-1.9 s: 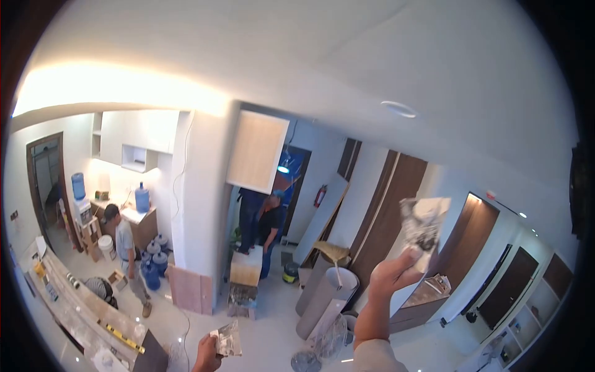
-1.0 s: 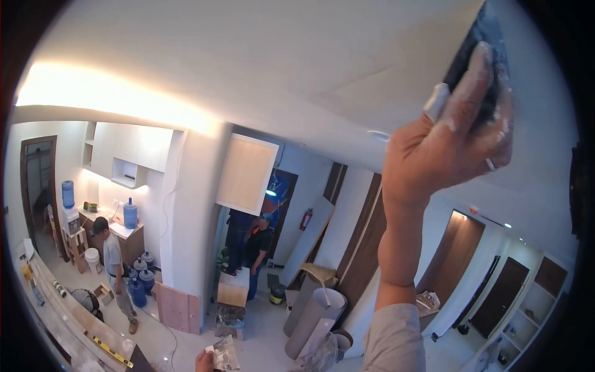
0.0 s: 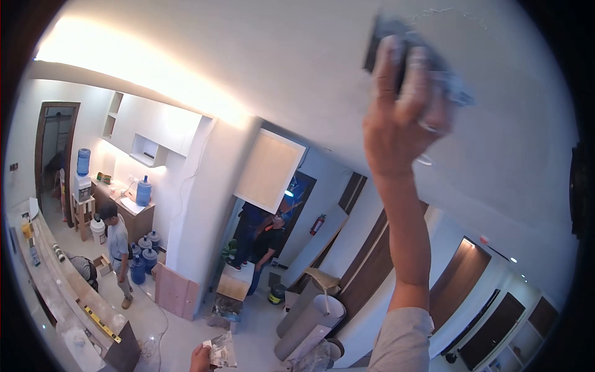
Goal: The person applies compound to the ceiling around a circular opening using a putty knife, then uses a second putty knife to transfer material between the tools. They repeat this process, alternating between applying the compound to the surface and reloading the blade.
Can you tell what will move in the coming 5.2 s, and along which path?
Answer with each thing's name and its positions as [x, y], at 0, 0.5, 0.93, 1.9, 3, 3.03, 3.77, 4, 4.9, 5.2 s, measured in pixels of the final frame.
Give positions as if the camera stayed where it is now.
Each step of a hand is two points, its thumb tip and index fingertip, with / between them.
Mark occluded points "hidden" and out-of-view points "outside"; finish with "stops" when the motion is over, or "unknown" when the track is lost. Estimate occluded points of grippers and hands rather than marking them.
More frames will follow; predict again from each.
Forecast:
dark metal putty knife: [411, 61] [338, 113] [442, 43] [529, 169] [351, 130] [359, 131] [354, 109] [335, 135] [248, 350] [262, 351]
shiny metal putty knife: [220, 351] [215, 355] [224, 356] [217, 359] [217, 363] [216, 363] [222, 364] [221, 360] [226, 341] [225, 348]
left hand: [209, 347]/[215, 345] [203, 352]/[209, 350] [212, 353]/[217, 351] [205, 355]/[210, 354] [204, 360]/[209, 357] [204, 360]/[208, 357] [209, 360]/[214, 357] [208, 356]/[213, 353] [215, 341]/[219, 340] [214, 339]/[217, 337]
right hand: [389, 77]/[392, 48] [329, 137]/[330, 101] [430, 77]/[432, 23] [488, 145]/[516, 117] [345, 143]/[346, 119] [354, 147]/[355, 119] [344, 117]/[339, 98] [329, 146]/[327, 128] [254, 357]/[244, 346] [270, 356]/[256, 351]

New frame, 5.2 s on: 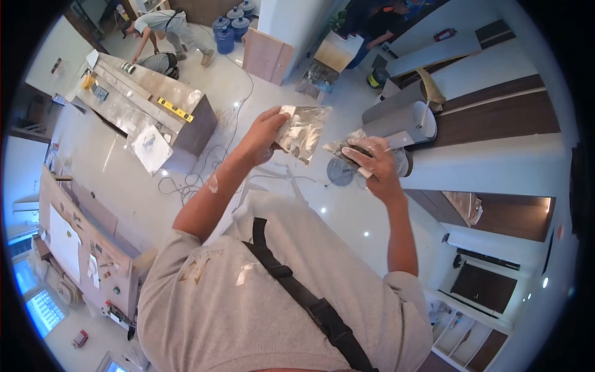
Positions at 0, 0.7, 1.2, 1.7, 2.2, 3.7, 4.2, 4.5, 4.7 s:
dark metal putty knife: [351, 152] [327, 160] [352, 149] [553, 192] hidden hidden hidden hidden hidden
shiny metal putty knife: [301, 131] [306, 140] [313, 140] [340, 123] [309, 127] [291, 136] [268, 140] [272, 141] [280, 141]
left hand: [289, 115]/[295, 113] [302, 122]/[305, 118] [303, 119]/[313, 115] [327, 110]/[337, 106] [292, 117]/[302, 114] [273, 127]/[283, 124] [254, 134]/[265, 130] [259, 132]/[271, 129] [267, 131]/[280, 129]
right hand: [358, 163]/[344, 150] [342, 168]/[318, 167] [360, 148]/[355, 133] [538, 204]/[547, 194] unknown

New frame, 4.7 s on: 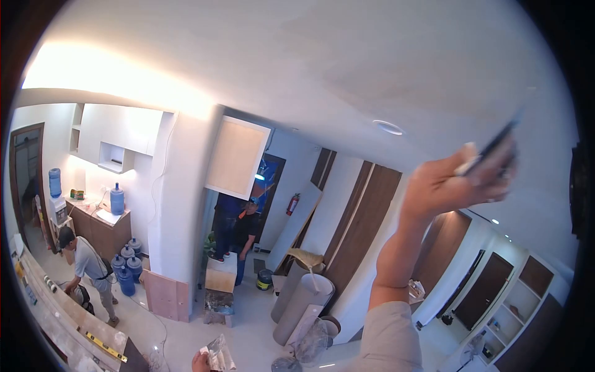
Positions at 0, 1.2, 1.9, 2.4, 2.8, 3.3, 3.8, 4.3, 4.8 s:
dark metal putty knife: [493, 147] [463, 66] [364, 117] [437, 89] [333, 100] [381, 135] [305, 77] [330, 119] [342, 67]
shiny metal putty knife: [218, 356] [228, 354] [218, 357] [225, 356] [217, 358] [214, 360] [206, 364] stops
left hand: [206, 352]/[213, 349] [215, 351]/[220, 348] [205, 356]/[209, 353] [213, 354]/[216, 351] [205, 357]/[209, 354] [202, 358]/[207, 355] [192, 363]/[196, 359] [190, 367]/[195, 365] [189, 362]/[193, 358]
right hand: [458, 133]/[492, 114] [437, 84]/[452, 50] [360, 136]/[365, 103] [421, 109]/[440, 74] [330, 111]/[326, 92] [372, 138]/[380, 136] [281, 74]/[306, 76] [342, 122]/[330, 117] [327, 42]/[384, 66]

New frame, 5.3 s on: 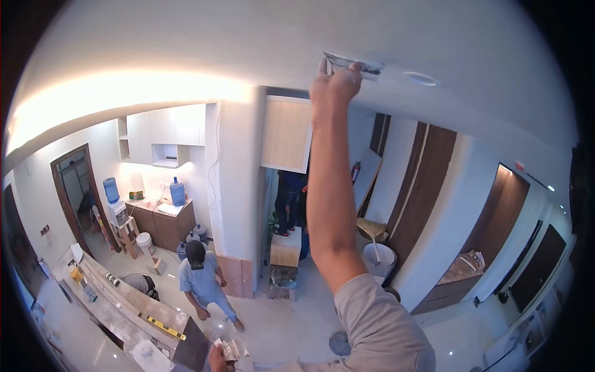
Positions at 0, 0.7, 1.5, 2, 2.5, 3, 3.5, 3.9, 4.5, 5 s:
dark metal putty knife: [354, 67] [364, 72] [383, 68] [355, 48] [279, 162] [289, 300] [298, 294] [290, 304] [299, 280] [495, 125]
shiny metal putty knife: [232, 352] [234, 342] [246, 335] [244, 331] [236, 316] [266, 300] [262, 307] [271, 312] [247, 297] [259, 303]
left hand: [220, 345]/[224, 339] [222, 341]/[227, 337] [234, 332]/[240, 329] [232, 330]/[237, 325] [222, 315]/[229, 307] [252, 301]/[257, 298] [249, 305]/[254, 302] [258, 302]/[262, 300] [236, 295]/[241, 291] [246, 299]/[251, 295]
right hand: [360, 63]/[351, 61] [370, 69]/[365, 69] [365, 68]/[363, 60] [347, 42]/[345, 45] [274, 181]/[274, 166] [307, 309]/[288, 292] [304, 304]/[296, 296] [302, 320]/[290, 316] [309, 287]/[303, 282] [493, 139]/[503, 132]

